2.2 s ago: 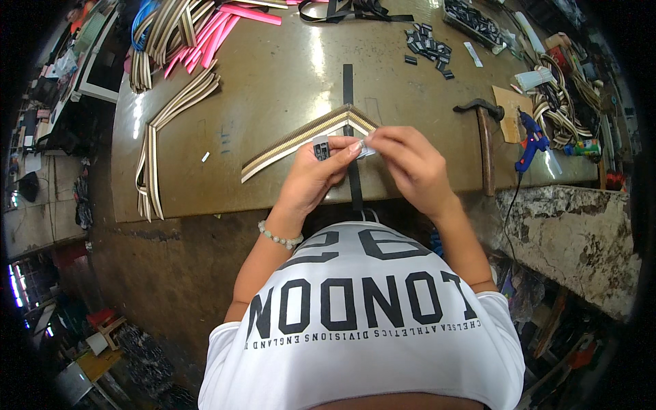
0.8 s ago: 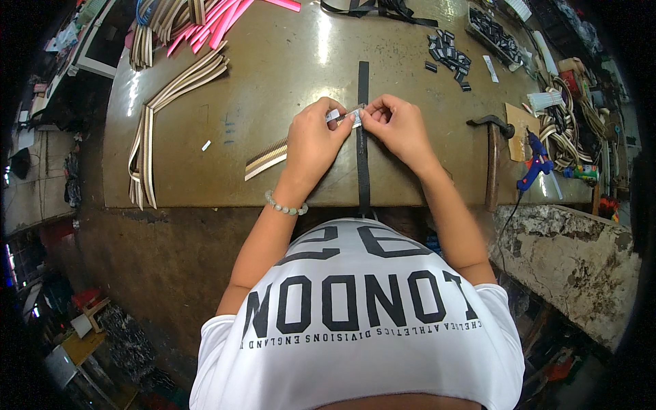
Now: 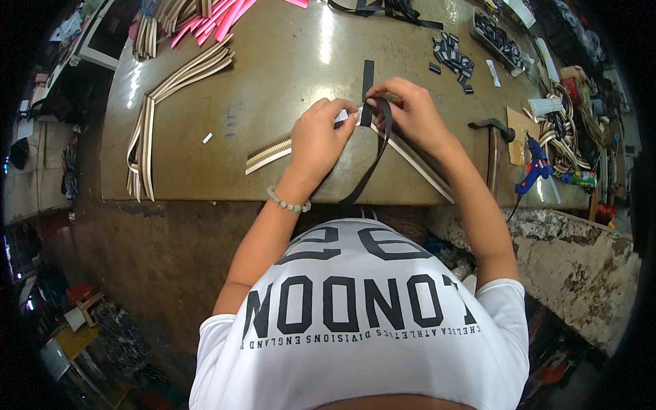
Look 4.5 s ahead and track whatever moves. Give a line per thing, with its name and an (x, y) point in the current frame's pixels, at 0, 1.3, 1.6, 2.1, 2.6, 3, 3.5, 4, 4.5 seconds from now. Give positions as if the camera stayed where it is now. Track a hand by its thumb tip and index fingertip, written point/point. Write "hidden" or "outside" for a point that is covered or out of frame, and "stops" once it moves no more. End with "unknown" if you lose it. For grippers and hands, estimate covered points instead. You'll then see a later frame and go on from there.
brown striped V-shaped strap: (361, 117) (360, 115) (357, 116) (371, 118) outside (240, 17) stops
black webbing strip: (381, 107) (367, 72) (365, 72) (369, 77) outside (235, 12) stops
white printed label: (341, 117) (338, 117) (338, 111) (351, 120) (325, 91) (300, 65) (261, 31) (292, 111) (318, 179)
wooden-handled hammer: (494, 156) (391, 129) (391, 141) (503, 161) stops
black webbing strip: (341, 3) (341, 3) (341, 3) (341, 3) (341, 3) (336, 35) (330, 80) (333, 71) (355, 89)
left hand: (356, 117)/(349, 111) (343, 122)/(344, 91) (334, 120)/(339, 92) (361, 123)/(355, 110) outside (350, 20)/(347, 9) (306, 54)/(307, 36) (307, 121)/(297, 119) (345, 173)/(339, 171)
right hand: (378, 105)/(371, 96) (403, 123)/(409, 128) (390, 144)/(400, 145) (494, 156)/(505, 158) (491, 158)/(501, 159) (489, 156)/(504, 152) (346, 101)/(346, 96) (323, 100)/(325, 111) (365, 19)/(365, 26)

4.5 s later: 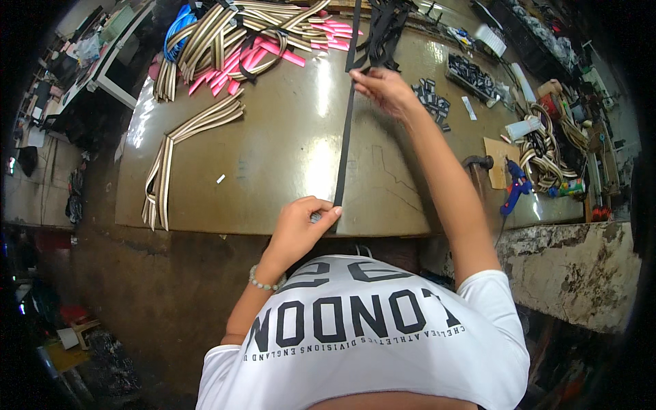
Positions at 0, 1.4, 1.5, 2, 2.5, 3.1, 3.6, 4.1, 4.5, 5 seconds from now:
white printed label: (316, 216) (315, 199) (316, 198) (316, 198) (161, 170) hidden hidden hidden hidden hidden
blue hot glue gun: (517, 184) (401, 162) (391, 162) (386, 135) (514, 169) (511, 172) (508, 176) (508, 176) (508, 176) (518, 168)
black webbing strip: (346, 138) (347, 155) (347, 153) (347, 151) (348, 144) stops
brown striped V-shaped strap: hidden hidden hidden hidden (167, 142) (200, 124) (347, 149) (347, 157) stops
left hand: (339, 210)/(334, 209) (340, 221)/(345, 195) (340, 221)/(346, 196) (342, 221)/(346, 196) (173, 145)/(168, 144) (184, 134)/(177, 119) (335, 148)/(325, 146) (334, 160)/(323, 158) (334, 166)/(344, 157) (334, 159)/(334, 156)
right hand: (352, 75)/(352, 81) (406, 173)/(415, 153) (392, 171)/(402, 152) (385, 148)/(393, 129) (508, 178)/(514, 192) (448, 147)/(452, 115) (354, 152)/(359, 144) (353, 160)/(359, 152) (357, 168)/(356, 154) (515, 168)/(526, 173)

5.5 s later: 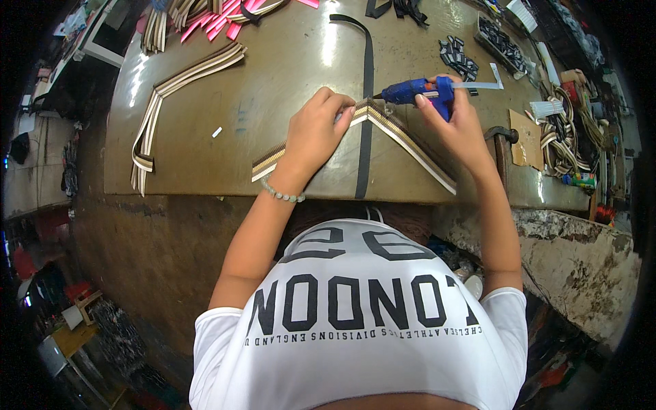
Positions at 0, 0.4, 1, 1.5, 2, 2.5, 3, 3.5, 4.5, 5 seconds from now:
white printed label: hidden hidden hidden (317, 126) (345, 165) (304, 173) (338, 173) (317, 152) (337, 139) (340, 140)
blue hot glue gun: (420, 93) (420, 111) (542, 164) stops
black webbing strip: (369, 90) (369, 90) (369, 90) (369, 90) (369, 90) (369, 90) (369, 90) (369, 90) (370, 113) (371, 108)
brown striped V-shaped strap: (366, 109) (368, 110) (367, 111) (369, 114) (369, 114) (369, 114) (369, 114) (369, 114) (368, 127) (370, 131)
small black label: hidden hidden (450, 80) (447, 74) (377, 166) (381, 161) (374, 154) (356, 139) (355, 126) hidden
left hand: (351, 112)/(350, 108) (352, 111)/(350, 108) (351, 115)/(349, 107) (333, 120)/(333, 108) (367, 155)/(366, 144) (331, 158)/(329, 150) (370, 163)/(370, 156) (346, 140)/(340, 138) (357, 130)/(354, 121) (359, 131)/(355, 126)
right hand: (419, 99)/(434, 82) (413, 119)/(430, 96) (542, 159)/(543, 171) (449, 80)/(448, 73) (401, 152)/(397, 141) (382, 175)/(383, 161) (381, 162)/(377, 156) (396, 134)/(399, 132) (364, 199)/(353, 180) (372, 115)/(371, 113)

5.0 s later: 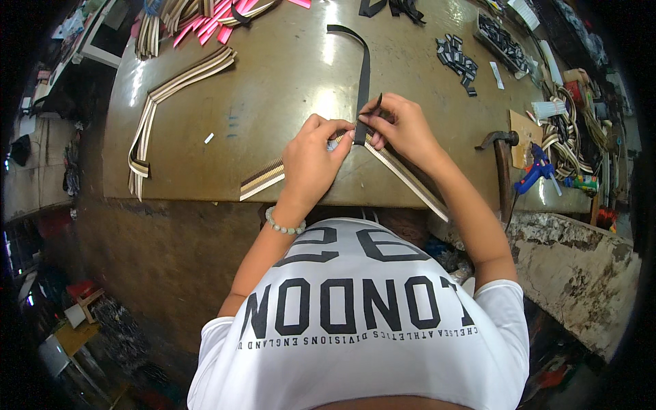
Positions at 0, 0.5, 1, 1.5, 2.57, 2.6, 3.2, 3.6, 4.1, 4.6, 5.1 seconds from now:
wooden-handled hammer: (503, 169) (503, 169) (503, 169) (503, 169) (453, 140) (461, 143) (484, 142) stops
black webbing strip: (363, 111) (362, 105) (363, 106) (362, 103) (358, 98) (356, 97) (392, 98) (374, 96) (366, 142) (368, 159) (370, 162)
brown striped V-shaped strap: (362, 135) (364, 136) (356, 139) (362, 136) (359, 131) (358, 132) (367, 117) (372, 132) (361, 128) stops
left hand: (351, 135)/(348, 130) (360, 142)/(358, 123) (347, 139)/(351, 127) (347, 137)/(351, 123) (340, 146)/(334, 135) (341, 149)/(334, 139) (376, 154)/(373, 143) (356, 129)/(349, 127) (352, 131)/(353, 121) (353, 137)/(365, 117) (346, 144)/(347, 131)
right hand: (366, 117)/(364, 116) (364, 102)/(378, 107) (378, 168)/(363, 138) (438, 141)/(447, 120) (443, 146)/(452, 139) (456, 145)/(465, 136) (366, 114)/(369, 113) (374, 126)/(363, 96) (374, 134)/(366, 119) (376, 195)/(366, 186) (527, 152)/(538, 159)

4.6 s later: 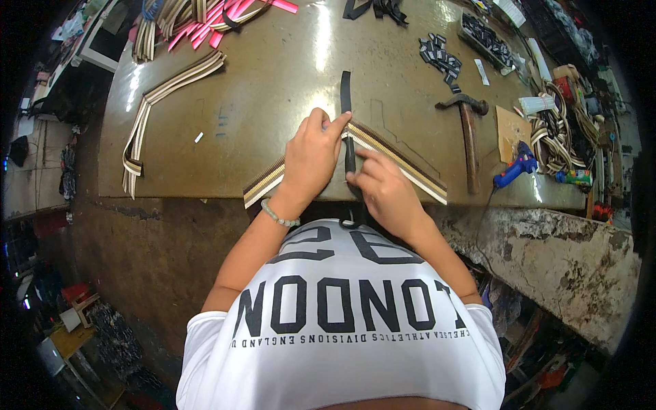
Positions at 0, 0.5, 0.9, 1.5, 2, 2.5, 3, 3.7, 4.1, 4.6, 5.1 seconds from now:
white printed label: hidden hidden hidden hidden hidden (404, 153) (377, 149) (371, 164) (369, 161) (360, 128) (357, 126)
blue hot glue gun: (522, 164) (523, 159) (418, 112) (398, 123) (521, 137) (495, 140) stops
black webbing strip: (350, 154) (365, 145) stops
left hand: (337, 135)/(349, 115) (329, 141)/(330, 129) (338, 137)/(334, 130) (332, 137)/(335, 130) (315, 135)/(326, 115) (388, 181)/(410, 116) (362, 158)/(364, 134) (364, 173)/(361, 167) (358, 166)/(354, 166) (356, 131)/(340, 132) (348, 120)/(335, 116)
right hand: (360, 191)/(350, 182) (515, 147)/(527, 154) (422, 117)/(432, 114) (394, 133)/(413, 126) (510, 134)/(508, 144) (389, 158)/(391, 148) (399, 149)/(389, 143) (382, 166)/(375, 154) (379, 163)/(372, 156) (362, 132)/(370, 143) (360, 128)/(368, 139)

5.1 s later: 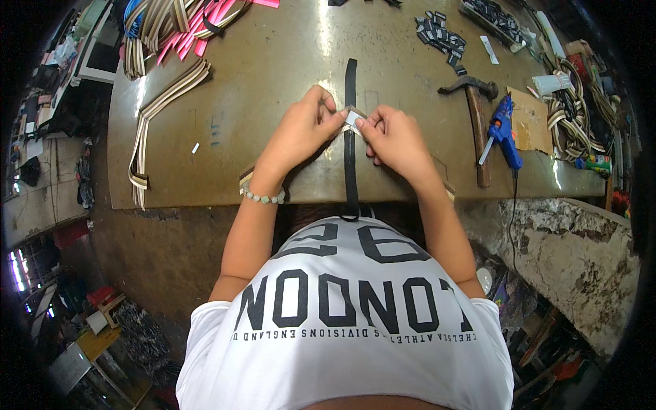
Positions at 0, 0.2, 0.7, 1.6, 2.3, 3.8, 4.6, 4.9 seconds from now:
white printed label: (355, 120) (354, 119) (355, 120) (354, 120) hidden hidden (344, 132) (350, 137)
wooden-handled hammer: (477, 125) (477, 125) (477, 125) (477, 125) (477, 125) (368, 144) (452, 121) (452, 121)
blue hot glue gun: (502, 128) (502, 128) (502, 128) (502, 128) (502, 128) (502, 128) (514, 134) (546, 146)
black webbing strip: (350, 149) (350, 149) (350, 149) (350, 149) (352, 116) (340, 80) (340, 80) (348, 85)
brown striped V-shaped strap: (351, 116) (350, 116) (351, 116) (352, 116) (351, 120) (333, 126) (336, 128) (341, 132)
left hand: (344, 114)/(330, 112) (344, 113)/(330, 112) (346, 114)/(332, 113) (344, 144)/(340, 129) (350, 125)/(332, 113) (298, 125)/(300, 101) (305, 142)/(298, 122) (305, 145)/(300, 131)
right hand: (357, 121)/(368, 133) (358, 120)/(366, 132) (359, 120)/(364, 131) (357, 121)/(365, 131) (358, 100)/(349, 85) (362, 154)/(383, 157) (521, 158)/(528, 151) (540, 163)/(533, 162)

